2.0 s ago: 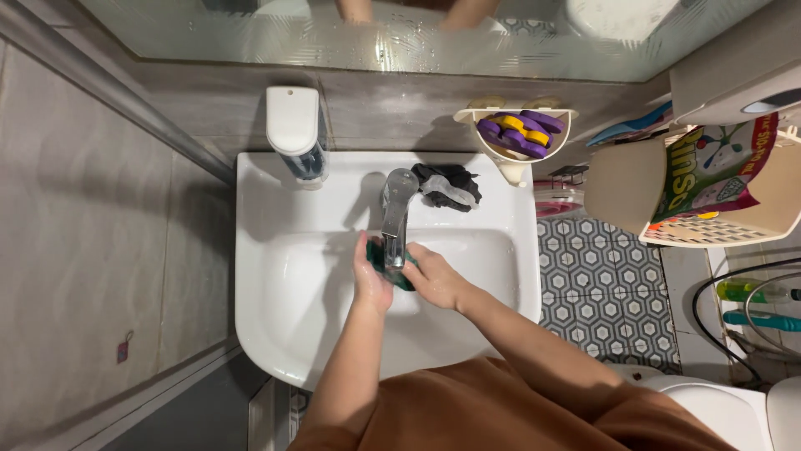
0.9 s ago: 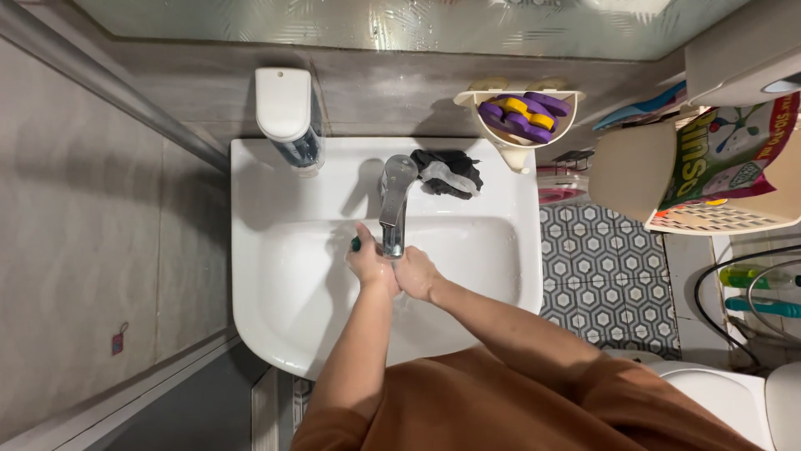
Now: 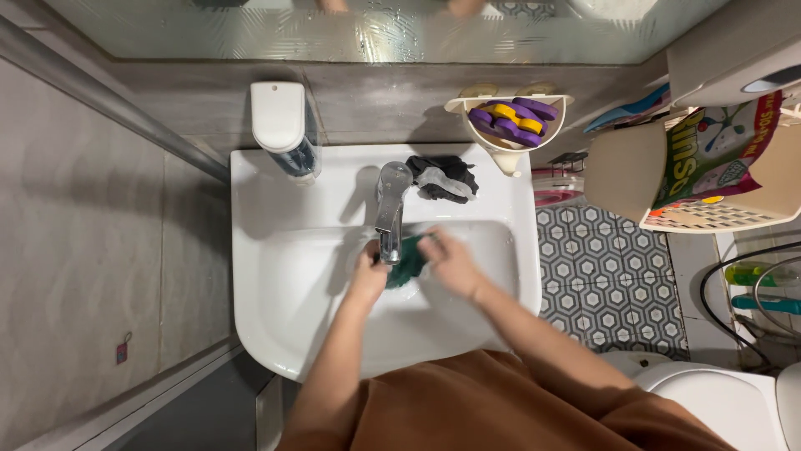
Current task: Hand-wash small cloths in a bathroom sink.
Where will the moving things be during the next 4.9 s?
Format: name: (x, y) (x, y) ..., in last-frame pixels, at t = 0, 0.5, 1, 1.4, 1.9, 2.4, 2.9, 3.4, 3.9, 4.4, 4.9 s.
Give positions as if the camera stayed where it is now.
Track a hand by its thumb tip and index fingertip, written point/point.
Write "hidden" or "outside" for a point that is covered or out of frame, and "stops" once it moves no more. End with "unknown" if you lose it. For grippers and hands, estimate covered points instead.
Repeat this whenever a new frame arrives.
small dark green cloth: (405, 263) (403, 295) (403, 272) (406, 274) (401, 287) (416, 268) (403, 295) (409, 274) (409, 280) (400, 288) (411, 284)
left hand: (389, 254)/(393, 247) (396, 258)/(396, 257) (397, 270)/(398, 264) (396, 255)/(397, 248) (392, 256)/(403, 258) (393, 274)/(390, 264) (398, 249)/(405, 254) (405, 268)/(401, 269) (402, 243)/(404, 253) (400, 262)/(403, 256) (401, 251)/(400, 262)
right hand: (416, 251)/(417, 251) (396, 248)/(393, 252) (420, 248)/(415, 248) (403, 249)/(402, 243) (395, 250)/(393, 255) (444, 236)/(430, 232) (394, 254)/(393, 254) (431, 228)/(429, 242) (408, 240)/(404, 247) (403, 249)/(405, 252) (405, 240)/(408, 247)

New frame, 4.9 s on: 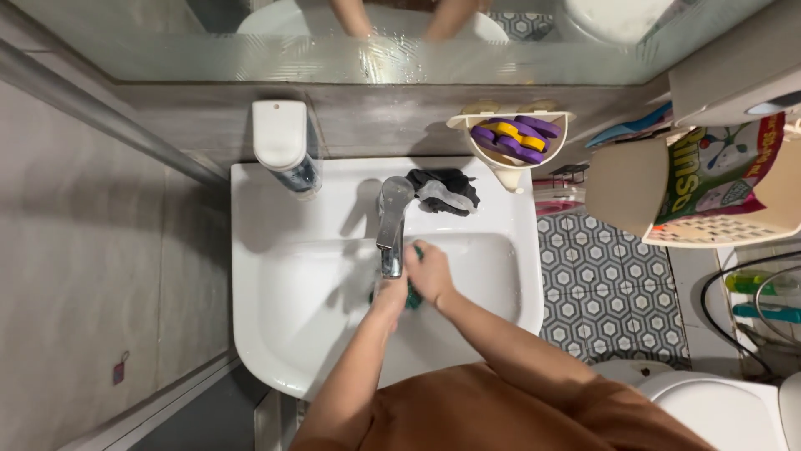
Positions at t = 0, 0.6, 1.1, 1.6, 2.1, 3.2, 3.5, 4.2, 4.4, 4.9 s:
small dark green cloth: (412, 292) (408, 283) (401, 297) (408, 304) (403, 294) (417, 279) (407, 289) (401, 286) (413, 271) (407, 294)
left hand: (402, 259)/(401, 269) (404, 284)/(397, 266) (391, 275)/(371, 250) (402, 263)/(402, 266) (395, 254)/(403, 262) (385, 262)/(387, 255) (394, 259)/(403, 261) (361, 236)/(369, 246) (394, 261)/(392, 259) (391, 252)/(385, 247)
right hand: (406, 248)/(409, 255) (396, 282)/(390, 258) (393, 274)/(387, 273) (407, 259)/(401, 275) (405, 256)/(405, 269) (426, 262)/(419, 255) (399, 279)/(398, 278) (424, 271)/(418, 268) (417, 253)/(397, 266) (405, 249)/(395, 258)

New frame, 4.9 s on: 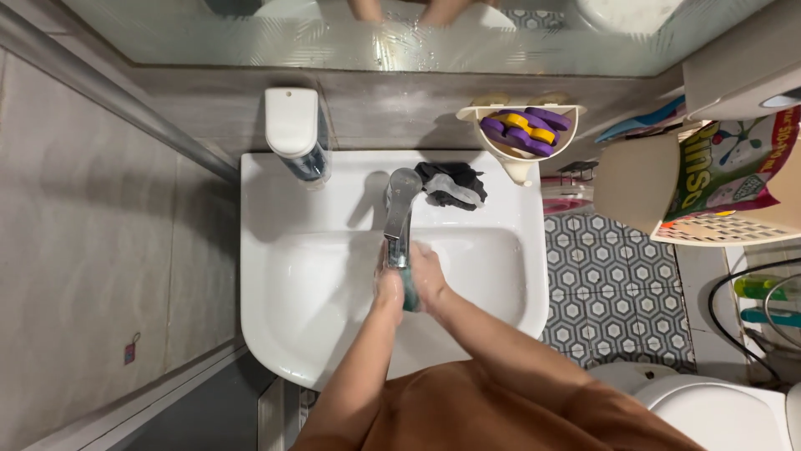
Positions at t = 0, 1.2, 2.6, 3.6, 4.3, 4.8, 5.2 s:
small dark green cloth: (408, 288) (409, 284) (398, 277) (407, 274) (400, 268) (380, 257) (391, 276)
left hand: (393, 246)/(386, 242) (365, 242)/(387, 245) (357, 236)/(374, 247) (390, 249)/(393, 248) (359, 228)/(375, 240) (368, 241)/(381, 252) (357, 236)/(370, 244)
right hand: (406, 244)/(396, 252) (412, 234)/(380, 255) (398, 257)/(392, 271) (426, 242)/(410, 250) (413, 239)/(399, 242) (398, 240)/(388, 258) (401, 259)/(399, 260)

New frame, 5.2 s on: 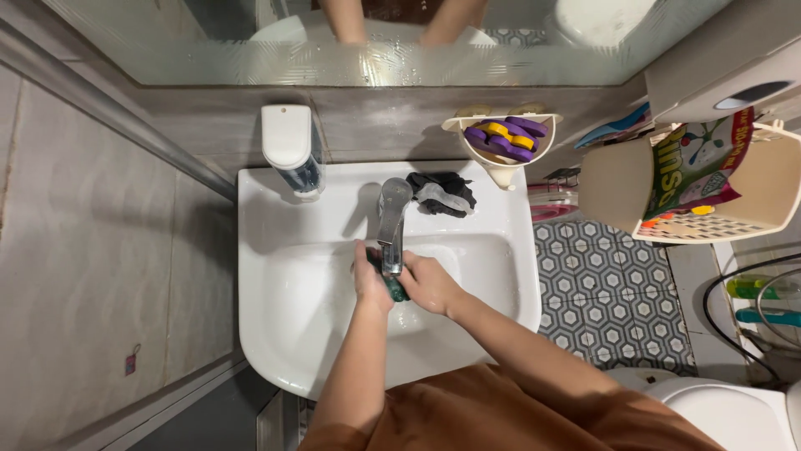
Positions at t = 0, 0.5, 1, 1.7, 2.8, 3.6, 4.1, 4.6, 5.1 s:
small dark green cloth: (392, 283) (400, 281) (398, 278) (361, 266) (393, 287) (395, 288) (376, 265) (400, 299) (425, 254)
left hand: (357, 244)/(371, 252) (371, 248)/(380, 250) (360, 247)/(375, 249) (364, 245)/(382, 256) (362, 252)/(373, 258) (368, 246)/(381, 257) (361, 248)/(375, 259) (357, 262)/(368, 276) (404, 226)/(404, 228)
right hand: (401, 265)/(399, 267) (401, 244)/(384, 275) (402, 278)/(408, 268) (393, 257)/(393, 272) (393, 274)/(404, 288) (407, 242)/(375, 264) (386, 266)/(392, 280) (424, 311)/(419, 287) (439, 209)/(404, 235)

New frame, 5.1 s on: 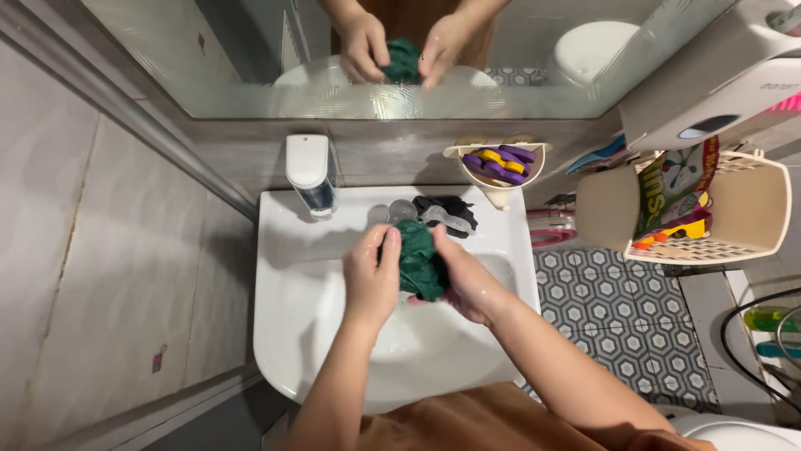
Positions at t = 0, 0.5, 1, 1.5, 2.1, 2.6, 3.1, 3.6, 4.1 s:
small dark green cloth: (419, 259) (412, 242) (438, 305) (411, 288) (416, 320) (403, 312) (414, 297) (393, 314) (374, 320)
left hand: (400, 234)/(401, 236) (377, 206)/(403, 222) (408, 284)/(417, 293) (387, 281)/(392, 267) (405, 275)/(408, 281) (395, 283)/(406, 278) (402, 287)/(401, 276) (390, 293)/(395, 292) (382, 301)/(391, 312)
right hand: (431, 218)/(400, 242) (427, 218)/(411, 233) (438, 315)/(426, 287) (419, 279)/(411, 273) (408, 270)/(405, 278) (417, 257)/(411, 256) (432, 269)/(424, 275) (424, 290)/(414, 278) (414, 295)/(412, 292)

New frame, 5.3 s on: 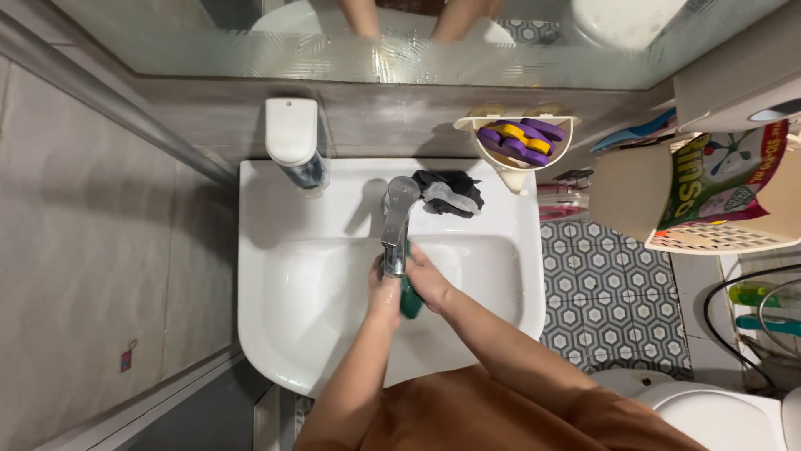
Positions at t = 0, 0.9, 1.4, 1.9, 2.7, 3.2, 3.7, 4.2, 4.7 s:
small dark green cloth: (409, 293) (402, 279) (396, 290) (404, 289) (422, 282) (410, 296) (361, 332) (343, 323) (362, 310)
left hand: (386, 250)/(392, 252) (395, 256)/(383, 246) (364, 247)/(378, 262) (366, 243)/(381, 253) (395, 274)/(395, 264) (406, 263)/(415, 263) (355, 300)/(364, 293) (333, 293)/(347, 288) (351, 276)/(367, 279)
right hand: (395, 262)/(385, 249) (415, 246)/(398, 250) (393, 270)/(400, 289) (403, 240)/(377, 262) (435, 268)/(433, 266) (398, 278)/(407, 284) (403, 280)/(402, 278) (401, 289)/(392, 278) (412, 300)/(414, 296)

